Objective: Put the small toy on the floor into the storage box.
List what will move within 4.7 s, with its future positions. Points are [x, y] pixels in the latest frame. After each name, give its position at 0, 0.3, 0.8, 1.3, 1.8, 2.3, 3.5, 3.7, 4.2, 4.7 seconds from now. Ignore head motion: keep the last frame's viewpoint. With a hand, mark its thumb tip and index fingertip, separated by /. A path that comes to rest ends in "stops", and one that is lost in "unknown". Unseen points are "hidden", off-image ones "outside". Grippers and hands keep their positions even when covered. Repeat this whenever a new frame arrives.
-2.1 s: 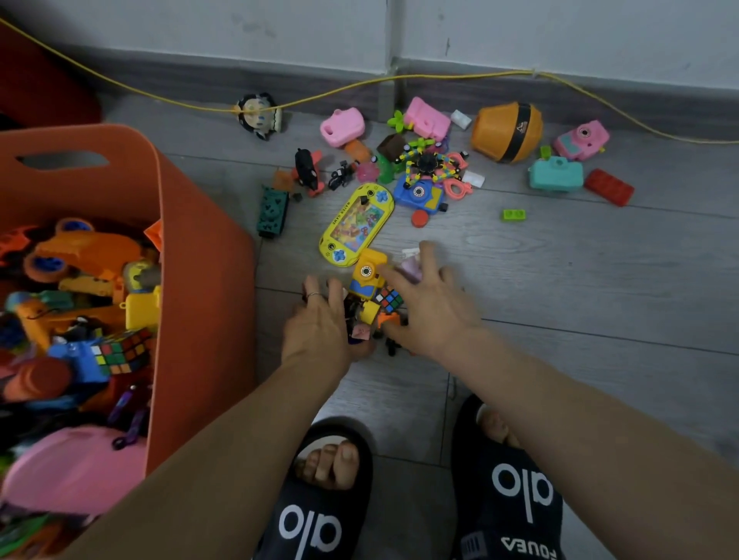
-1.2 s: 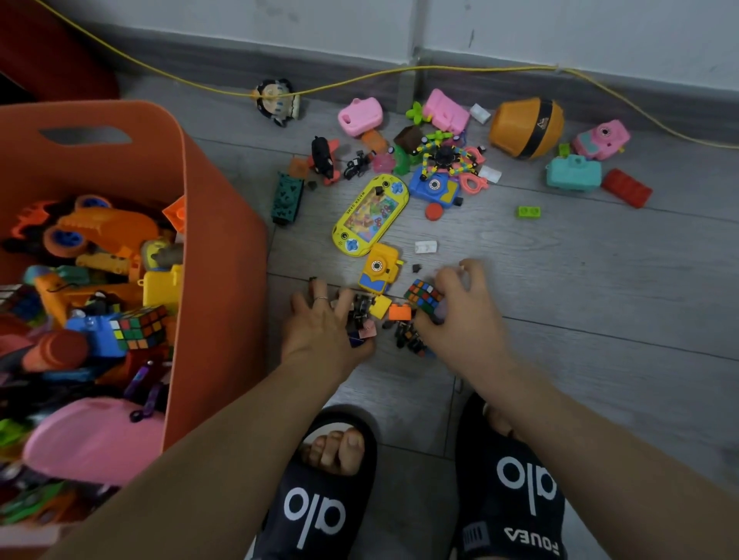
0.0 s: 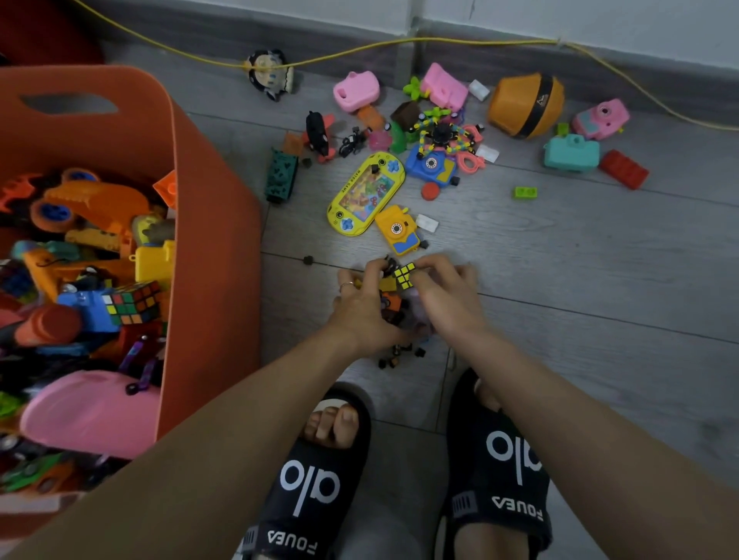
small puzzle cube: [404, 276] [408, 276] [443, 266] [359, 54] hidden hidden hidden hidden hidden hidden
teal toy camera: [570, 154] [570, 154] [570, 154] [570, 154] [570, 154] [570, 154] [507, 207] [511, 208] [525, 220] [510, 249]
red building brick: [624, 169] [624, 169] [624, 169] [624, 169] [624, 169] [624, 169] hidden hidden hidden [516, 227]
colorful beaded toy with pink ring: [447, 136] [447, 136] [447, 136] [447, 136] [447, 136] [447, 136] [473, 179] [468, 182] [445, 189] [435, 224]
lime green brick: [525, 193] [525, 193] [525, 193] hidden hidden hidden [507, 222] [505, 226] [502, 225] [492, 241]
orange block with small black pieces: [391, 303] [400, 302] [414, 300] stops
left hand: [415, 336]/[391, 263] [392, 335]/[391, 259] [392, 311]/[386, 271] [302, 193]/[285, 169] outside [426, 110]/[407, 77] [476, 202]/[479, 146] [476, 200]/[471, 149] [464, 200]/[444, 168] [437, 237]/[436, 184]
right hand: [419, 272]/[412, 257] [399, 290]/[399, 258] [435, 279]/[436, 254] [335, 122]/[341, 46] outside [497, 141]/[514, 92] [501, 202]/[519, 173] [508, 199]/[525, 172] [527, 210]/[545, 187] [506, 237]/[533, 217]

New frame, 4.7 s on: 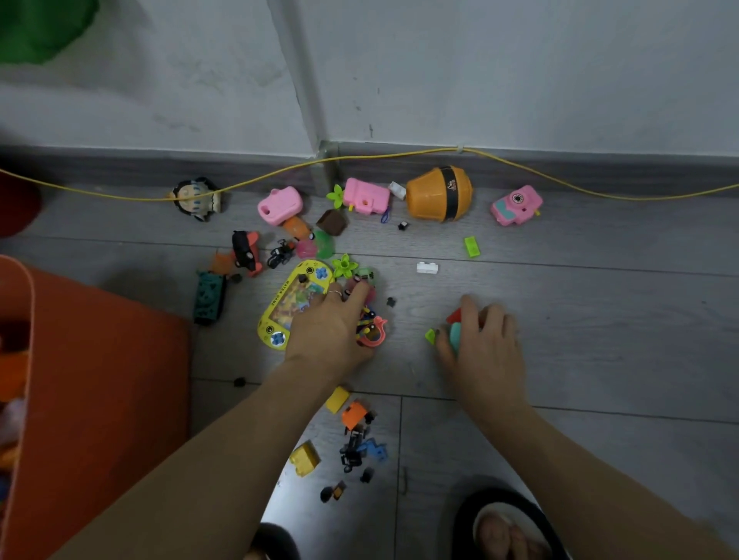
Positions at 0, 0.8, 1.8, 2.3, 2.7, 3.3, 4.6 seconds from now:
teal toy camera: [456, 336] [420, 355] [464, 307] [454, 324] [435, 339] [360, 324] hidden
red building brick: [455, 316] hidden [460, 260] [444, 275] [427, 291] [302, 262] hidden
blue toy camera: hidden hidden [400, 277] [397, 283] [386, 286] [246, 234] hidden
colorful beaded toy with pink ring: [369, 327] [398, 287] [402, 292] [400, 295] [383, 291] [203, 254] hidden
left hand: [371, 342]/[363, 288] [403, 302]/[388, 252] [408, 296]/[394, 261] [407, 304]/[399, 265] [398, 313]/[392, 269] [221, 307]/[220, 214] [396, 254]/[364, 179]
right hand: [442, 332]/[467, 309] [410, 359]/[418, 334] [455, 271]/[450, 230] [437, 290]/[433, 262] [413, 312]/[410, 273] [292, 300]/[266, 223] [473, 235]/[508, 182]

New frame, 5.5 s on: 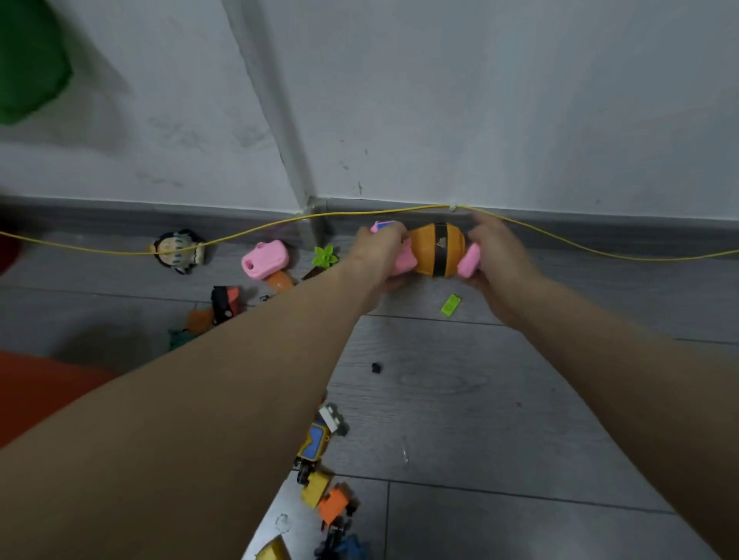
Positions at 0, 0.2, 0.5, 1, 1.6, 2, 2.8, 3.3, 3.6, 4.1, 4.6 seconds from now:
orange toy mixer drum: [436, 249] [417, 266] [250, 257] outside stops
pink toy camera with teal patch: [469, 260] [442, 276] [305, 262] outside stops
pink toy camera with blue patch: [396, 248] [388, 257] [148, 221] outside stops
black and red toy car: [226, 303] [226, 303] [226, 303] [226, 303] [226, 303] [226, 303] [259, 328] [262, 352] [234, 317] hidden hidden
bunch of small translucent toys: [298, 292] [298, 292] [298, 292] [298, 292] [298, 292] [298, 292] [293, 299] [318, 307] [288, 296] hidden hidden
left hand: [407, 235]/[395, 234] [406, 241]/[389, 242] [179, 190]/[182, 202] outside unknown
right hand: [467, 230]/[461, 217] [437, 249]/[425, 242] [266, 219]/[262, 233] outside unknown

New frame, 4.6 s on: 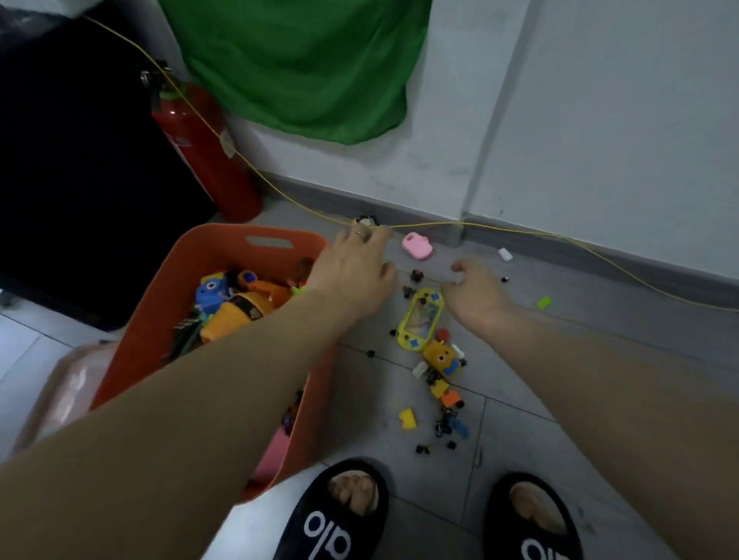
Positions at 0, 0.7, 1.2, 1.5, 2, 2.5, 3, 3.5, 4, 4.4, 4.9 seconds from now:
yellow toy camera: [441, 357] [441, 357] [435, 345] [423, 335] [421, 329] [419, 304] [259, 235] [258, 270] stops
yellow handheld water game: [420, 319] [420, 319] [426, 308] [424, 310] [417, 309] [412, 305] [264, 275] [257, 277] stops
lime green brick: [544, 303] [545, 302] [484, 313] [483, 321] [473, 344] [472, 327] hidden hidden hidden hidden hidden
green plastic leaf piece: [467, 296] [467, 296] [481, 299] [475, 310] [478, 326] [475, 312] hidden hidden hidden hidden hidden
small white brick: [505, 254] [505, 254] [505, 254] [505, 254] [505, 254] [505, 254] [505, 254] [505, 254] [505, 254] [494, 276] [491, 287]
left hand: [388, 261]/[386, 229] [458, 375]/[455, 323] [445, 357]/[437, 325] [435, 343]/[422, 317] [436, 341]/[422, 319] [438, 311]/[422, 297] [280, 236]/[251, 246] [366, 238]/[361, 218] [427, 298]/[421, 260] [420, 293]/[420, 277] [413, 278]/[408, 280]
right hand: [447, 280]/[450, 269] [509, 306]/[530, 285] [476, 315]/[483, 305] [469, 328]/[474, 315] [466, 339]/[463, 329] [459, 322]/[462, 320] [277, 213]/[275, 211] [429, 233]/[427, 238] [485, 279]/[496, 253] [488, 280]/[491, 280] [492, 316]/[485, 297]

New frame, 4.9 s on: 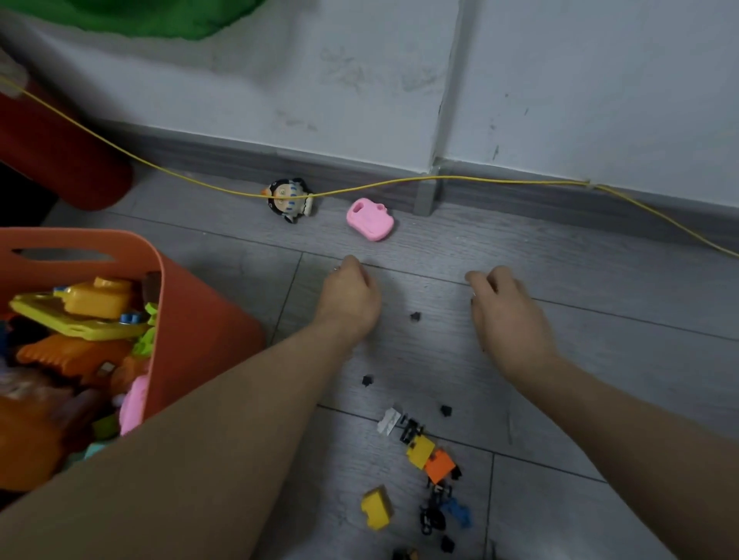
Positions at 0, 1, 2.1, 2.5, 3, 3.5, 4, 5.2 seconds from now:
rounded pink toy camera: [369, 218] [369, 310] [352, 366] [382, 354] [392, 344] [177, 201] [4, 287] [4, 287]
small white brick: [486, 273] [479, 314] hidden hidden [449, 383] [336, 375] [37, 352] hidden
left hand: [366, 273]/[361, 276] [372, 325]/[358, 312] [353, 394]/[339, 376] [377, 374]/[367, 346] [387, 374]/[375, 348] [64, 270]/[36, 226] outside outside/[410, 410]
right hand: [491, 316]/[478, 289] [476, 316]/[477, 306] [443, 413]/[441, 408] [446, 444]/[433, 420] [444, 365]/[443, 366] [134, 281]/[101, 276] [137, 394]/[166, 366] [426, 545]/[432, 434]

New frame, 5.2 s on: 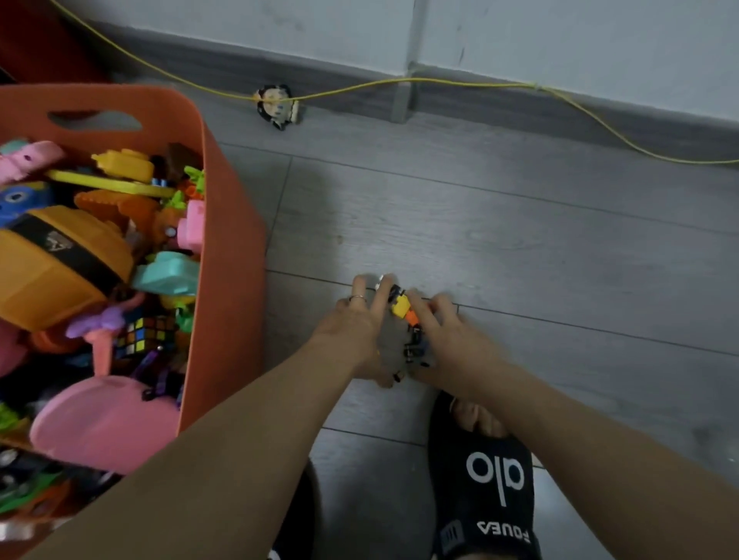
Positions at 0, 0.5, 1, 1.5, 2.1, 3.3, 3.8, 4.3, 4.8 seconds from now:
curved yellow block: [370, 350] [370, 350] [370, 350] [370, 350] [378, 354] [402, 385] [395, 339] outside hidden
orange block with small black pieces: [412, 316] [430, 310] [444, 301] [452, 295] hidden hidden hidden hidden [148, 201]
square yellow block: [400, 306] [409, 312] [417, 311] [394, 324] [374, 333] hidden hidden hidden hidden
left hand: [392, 382]/[394, 271] [391, 347]/[387, 303] [403, 341]/[424, 286] [392, 323]/[395, 297] [372, 332]/[373, 304] [410, 384]/[415, 351] [401, 338]/[393, 325] [22, 128]/[9, 117] [199, 68]/[198, 45]
right hand: [408, 368]/[411, 288] [421, 329]/[425, 296] [444, 297]/[441, 295] [449, 274]/[446, 275] [431, 329]/[439, 327] [442, 330]/[441, 334] [430, 292]/[431, 295] outside [306, 87]/[302, 92]

